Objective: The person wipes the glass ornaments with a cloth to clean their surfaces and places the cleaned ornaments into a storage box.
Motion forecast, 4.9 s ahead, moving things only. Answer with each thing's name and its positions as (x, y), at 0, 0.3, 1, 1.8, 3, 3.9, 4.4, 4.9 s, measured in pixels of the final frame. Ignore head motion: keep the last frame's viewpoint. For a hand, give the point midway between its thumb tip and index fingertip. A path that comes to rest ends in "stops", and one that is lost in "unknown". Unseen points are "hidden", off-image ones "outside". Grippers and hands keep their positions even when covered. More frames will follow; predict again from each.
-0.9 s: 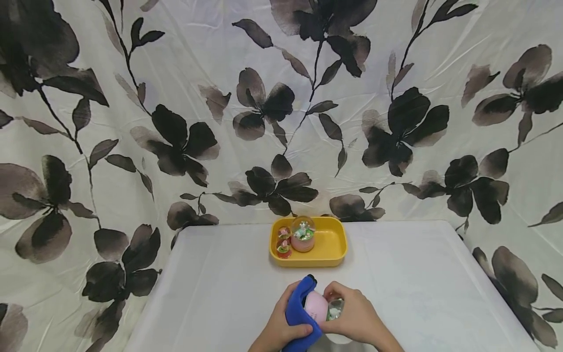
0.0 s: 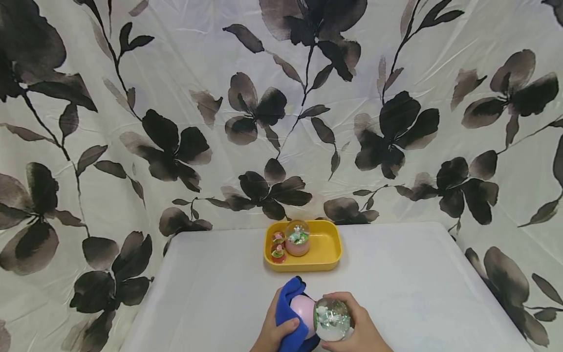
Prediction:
glass snow globe with light pink base: (321, 318) (323, 321) (315, 316) (316, 318) (316, 316) (309, 316) (306, 315) (310, 319)
blue cleaning cloth: (291, 315) (293, 321) (288, 317) (288, 314) (289, 319) (281, 321) stops
left hand: (290, 294) (298, 304) (291, 309) (294, 310) (294, 314) (287, 310) (284, 307) (289, 313)
right hand: (316, 311) (314, 315) (310, 303) (313, 305) (312, 309) (307, 309) stops

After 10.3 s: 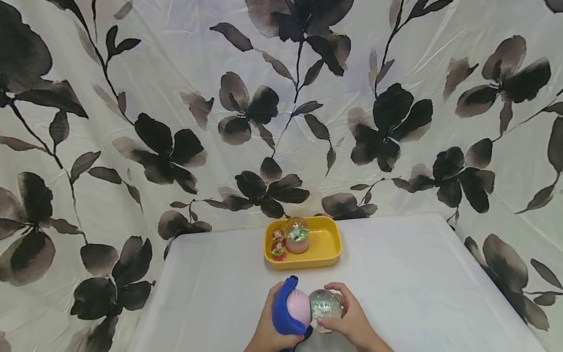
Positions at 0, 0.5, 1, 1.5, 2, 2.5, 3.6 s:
glass snow globe with light pink base: (315, 308) (327, 287) (337, 256) (330, 236) (324, 233) (322, 236) hidden
blue cleaning cloth: (285, 310) (286, 316) (286, 319) (287, 323) (287, 323) (287, 323) hidden
left hand: (288, 302) (282, 301) (281, 307) (283, 312) stops
right hand: (311, 297) (326, 275) (331, 246) (323, 226) (313, 222) (309, 225) unknown

